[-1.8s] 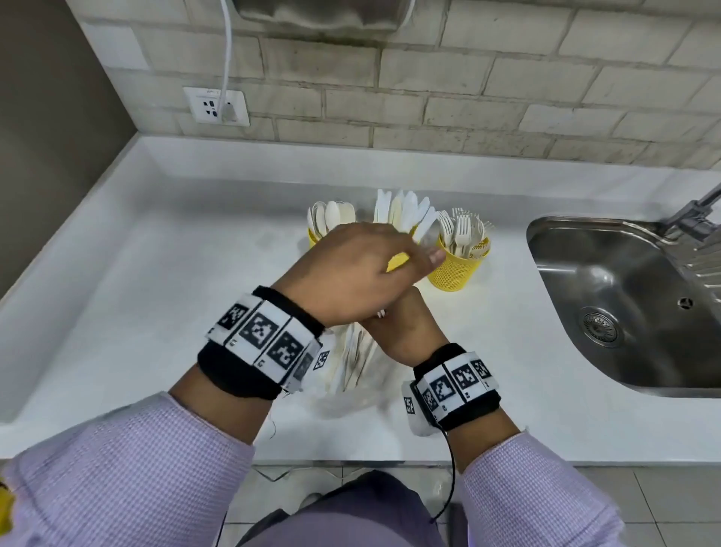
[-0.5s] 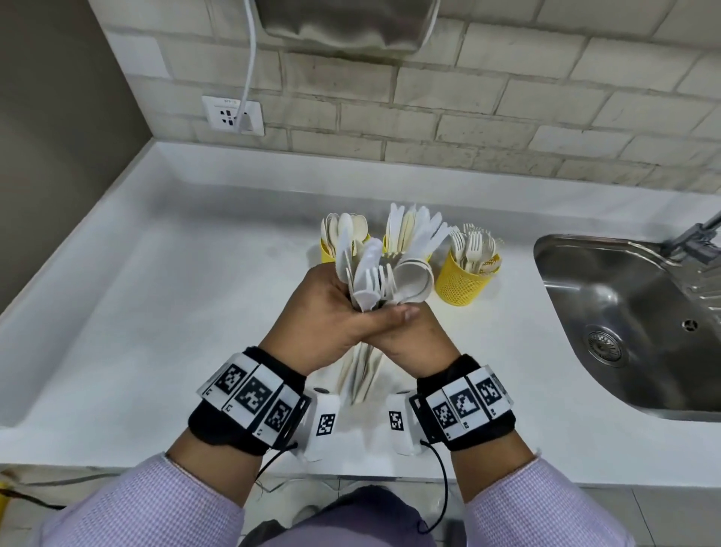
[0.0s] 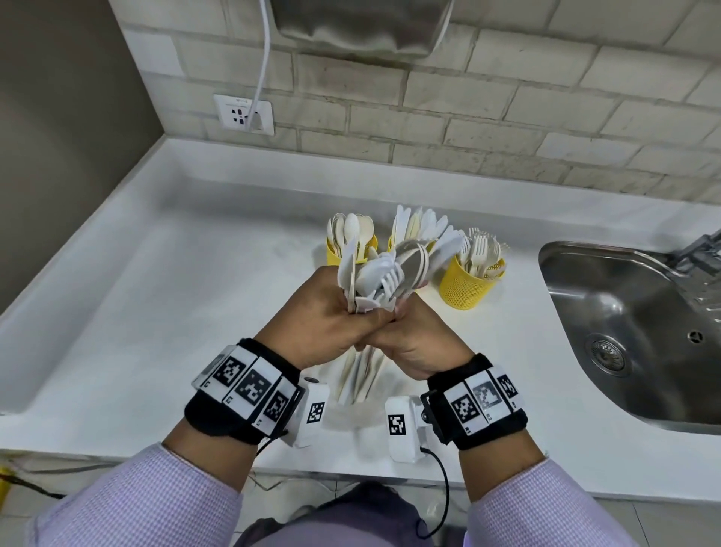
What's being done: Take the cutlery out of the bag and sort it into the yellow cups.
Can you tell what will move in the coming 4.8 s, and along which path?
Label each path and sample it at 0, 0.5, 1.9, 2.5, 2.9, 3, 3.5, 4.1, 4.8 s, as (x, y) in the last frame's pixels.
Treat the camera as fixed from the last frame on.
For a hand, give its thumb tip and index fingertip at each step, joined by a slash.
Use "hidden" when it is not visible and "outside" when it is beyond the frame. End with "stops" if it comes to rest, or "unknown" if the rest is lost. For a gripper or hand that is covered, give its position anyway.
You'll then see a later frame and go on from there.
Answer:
bunch of mixed white plastic cutlery: (376, 288) (418, 280) (414, 249) (373, 253) (361, 246) (361, 247) (367, 248) stops
bunch of white plastic knives: hidden hidden hidden hidden (394, 219) (399, 215) (441, 190) (423, 204) (440, 203)
left hand: (394, 304)/(398, 290) (452, 296)/(434, 293) (439, 262)/(446, 262) (387, 268)/(396, 262) (377, 259)/(387, 256) (377, 259)/(386, 260) (384, 260)/(393, 257) (393, 260)/(398, 256) (393, 260)/(399, 265)
right hand: (352, 338)/(347, 316) (394, 318)/(386, 294) (486, 222)/(474, 205) (427, 207)/(420, 217) (405, 195)/(399, 204) (416, 183)/(409, 194) (452, 168)/(436, 176) (412, 196)/(395, 205) (440, 183)/(418, 201)

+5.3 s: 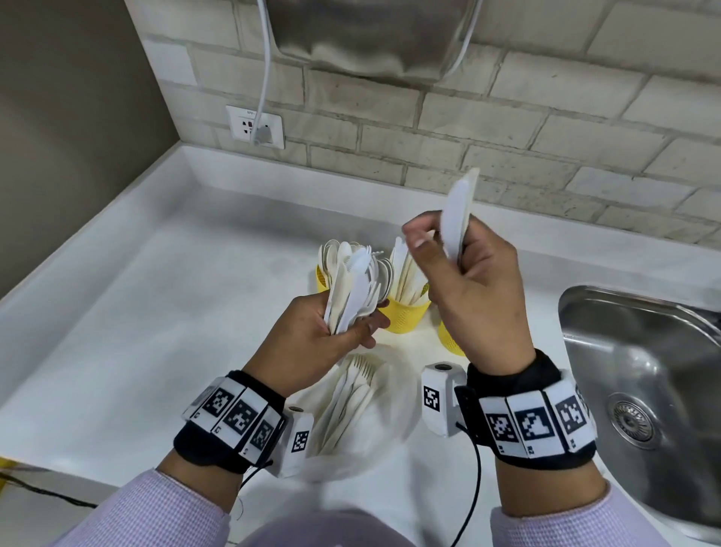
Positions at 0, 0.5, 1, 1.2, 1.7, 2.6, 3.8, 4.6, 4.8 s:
bunch of mixed white plastic cutlery: (353, 298) (360, 309) (366, 316) (369, 313) (369, 314) (369, 312) (351, 285) (357, 312) (355, 312)
bunch of white plastic knives: (454, 235) (430, 251) (447, 244) (471, 230) (451, 241) (495, 205) (442, 237) (518, 289) (528, 298)
left hand: (370, 318)/(380, 311) (377, 330)/(383, 328) (385, 343)/(391, 340) (386, 343)/(392, 341) (387, 346)/(392, 341) (382, 342)/(378, 354) (350, 299)/(354, 271) (357, 328)/(360, 304) (355, 326)/(359, 308)
right hand: (420, 230)/(415, 239) (388, 261)/(382, 256) (396, 269)/(409, 266) (408, 248)/(417, 252) (405, 249)/(399, 256) (489, 192)/(460, 205) (384, 247)/(389, 245) (524, 258)/(507, 266) (547, 265)/(532, 253)

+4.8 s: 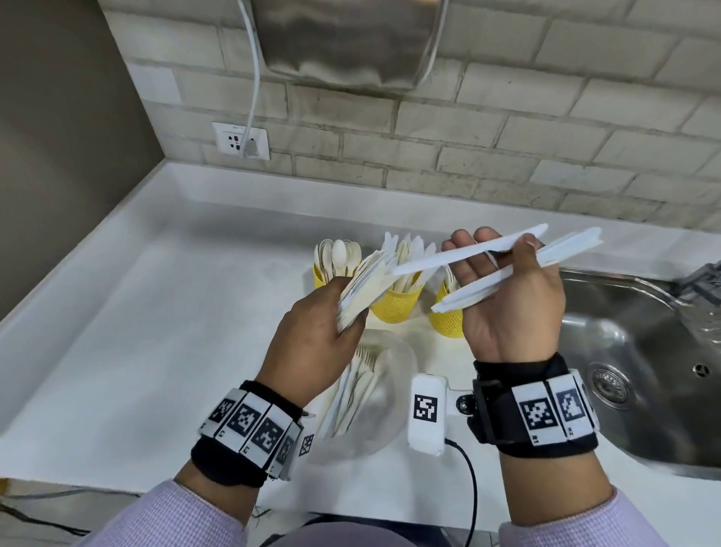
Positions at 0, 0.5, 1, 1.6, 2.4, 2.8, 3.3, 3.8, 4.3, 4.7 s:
bunch of mixed white plastic cutlery: (360, 295) (363, 286) (357, 278) (361, 273) (366, 271) (375, 276) (374, 279) (366, 278) (368, 277) (372, 275)
bunch of white plastic knives: (509, 265) (489, 258) (410, 259) (441, 246) (490, 252) (493, 212) (514, 223) (513, 250) (445, 241) (453, 233)
left hand: (362, 308)/(363, 292) (362, 299)/(363, 285) (359, 297)/(357, 268) (357, 289)/(358, 269) (373, 284)/(371, 282) (386, 292)/(389, 278) (384, 292)/(385, 271) (377, 290)/(376, 274) stops
right hand: (522, 235)/(508, 227) (447, 235)/(448, 255) (366, 265)/(390, 282) (405, 238)/(413, 255) (506, 221)/(493, 223) (451, 194)/(446, 209) (505, 192)/(496, 201) (516, 203)/(517, 217) (399, 243)/(404, 242) (414, 229)/(414, 234)

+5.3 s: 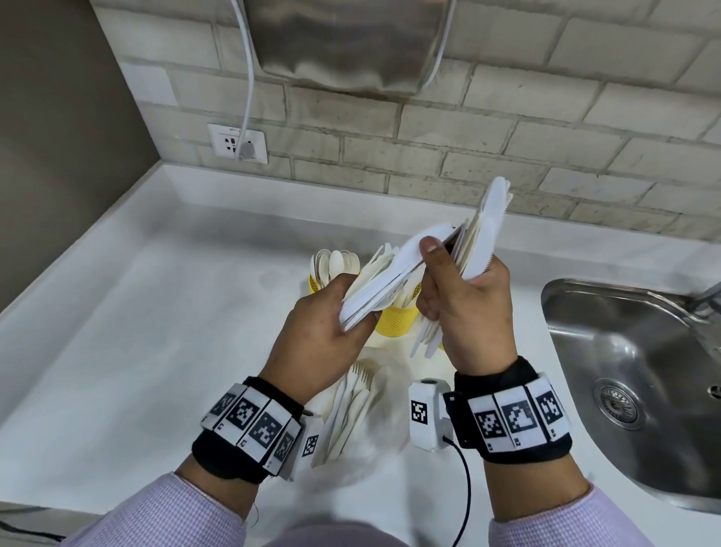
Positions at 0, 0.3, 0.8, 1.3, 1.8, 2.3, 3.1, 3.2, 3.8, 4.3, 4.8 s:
bunch of mixed white plastic cutlery: (370, 293) (370, 292) (365, 297) (354, 297) (341, 319) (362, 292) (369, 281) (369, 281) (355, 278) (348, 285) (337, 297)
bunch of white plastic knives: (471, 255) (460, 258) (473, 285) (484, 288) (463, 255) (490, 241) (470, 238) (478, 238) (501, 255) (509, 283) (503, 286)
left hand: (375, 310)/(370, 292) (372, 311)/(370, 290) (374, 310)/(371, 291) (368, 305)/(370, 300) (365, 296)/(380, 314) (379, 298)/(358, 312) (359, 306)/(349, 266) (359, 305)/(348, 268) (341, 306)/(332, 277) (356, 291)/(351, 283) (368, 287)/(405, 260)
right hand: (427, 243)/(440, 272) (412, 251)/(415, 272) (471, 259)/(472, 259) (495, 233)/(478, 251) (400, 228)/(411, 248) (436, 222)/(440, 242) (420, 238)/(418, 246) (428, 232)/(426, 245) (474, 233)/(462, 240) (518, 233)/(507, 257) (518, 237)/(501, 254)

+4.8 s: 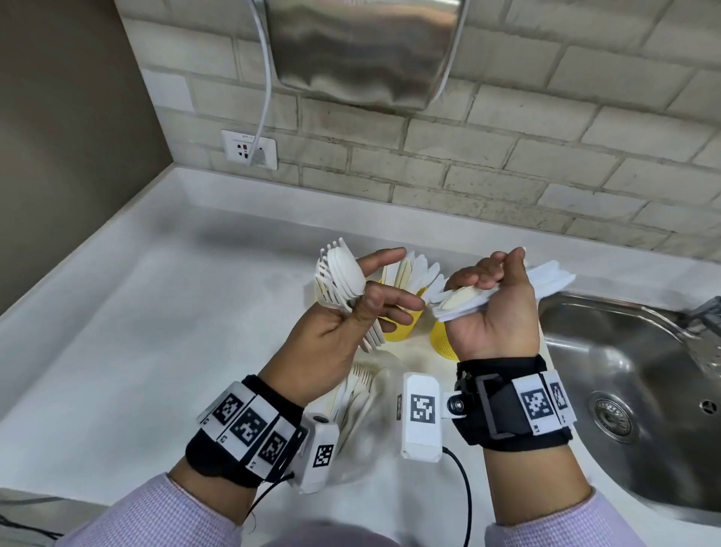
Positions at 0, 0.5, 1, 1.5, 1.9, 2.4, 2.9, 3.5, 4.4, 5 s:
bunch of mixed white plastic cutlery: (347, 293) (346, 316) (336, 314) (329, 295) (326, 295) (331, 296) (342, 294) (356, 289) (354, 277) (349, 290)
bunch of white plastic knives: (501, 291) (528, 249) (441, 272) (457, 259) (418, 270) (412, 278) (410, 269) hidden hidden hidden
left hand: (376, 285)/(411, 260) (369, 286)/(387, 300) (358, 282)/(380, 289) (349, 273)/(363, 288) (347, 277)/(361, 291) (352, 282)/(366, 295) (362, 281)/(375, 297) (385, 282)/(405, 282) (368, 297)/(375, 308) (373, 286)/(364, 320)
right hand: (517, 245)/(501, 260) (498, 206)/(484, 236) (410, 259)/(404, 276) (440, 241)/(426, 271) (398, 262)/(412, 280) (389, 277)/(407, 291) (395, 269)/(419, 251) (392, 255)/(406, 234) (382, 270)/(384, 253) (390, 270)/(384, 261)

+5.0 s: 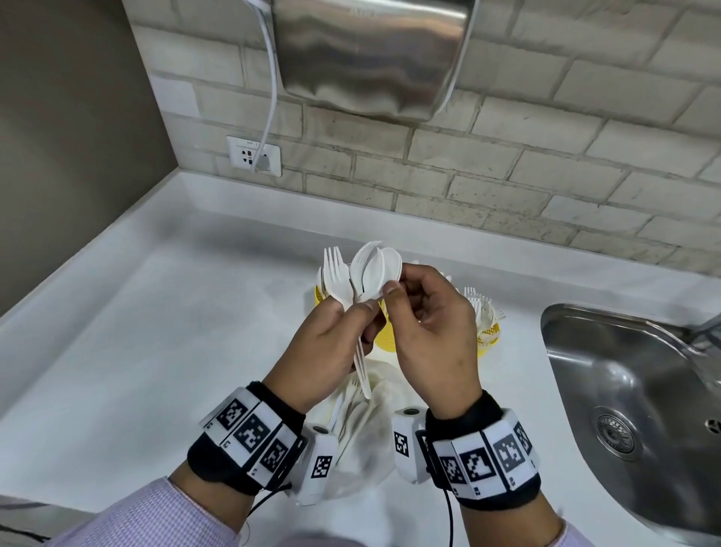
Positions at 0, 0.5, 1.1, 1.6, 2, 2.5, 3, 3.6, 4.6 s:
bunch of mixed white plastic cutlery: (349, 302) (357, 311) (354, 322) (355, 322) (359, 321) (361, 308) (372, 302) (368, 313) (357, 302)
stack of white plastic spoons: (376, 275) (381, 284) (377, 288) (378, 290) (403, 292) (521, 262) (433, 290) (439, 287) (430, 291)
left hand: (373, 299)/(364, 333) (378, 299)/(379, 350) (375, 298)/(385, 353) (375, 300)/(390, 351) (385, 304)/(391, 356) (380, 304)/(412, 310) (389, 300)/(413, 307) (393, 301)/(368, 363) (364, 319)/(354, 335)
right hand: (391, 283)/(386, 274) (399, 280)/(400, 286) (401, 284)/(390, 264) (408, 282)/(396, 270) (413, 270)/(393, 291) (541, 232)/(522, 236) (390, 281)/(395, 293) (405, 277)/(400, 264) (435, 261)/(414, 280)

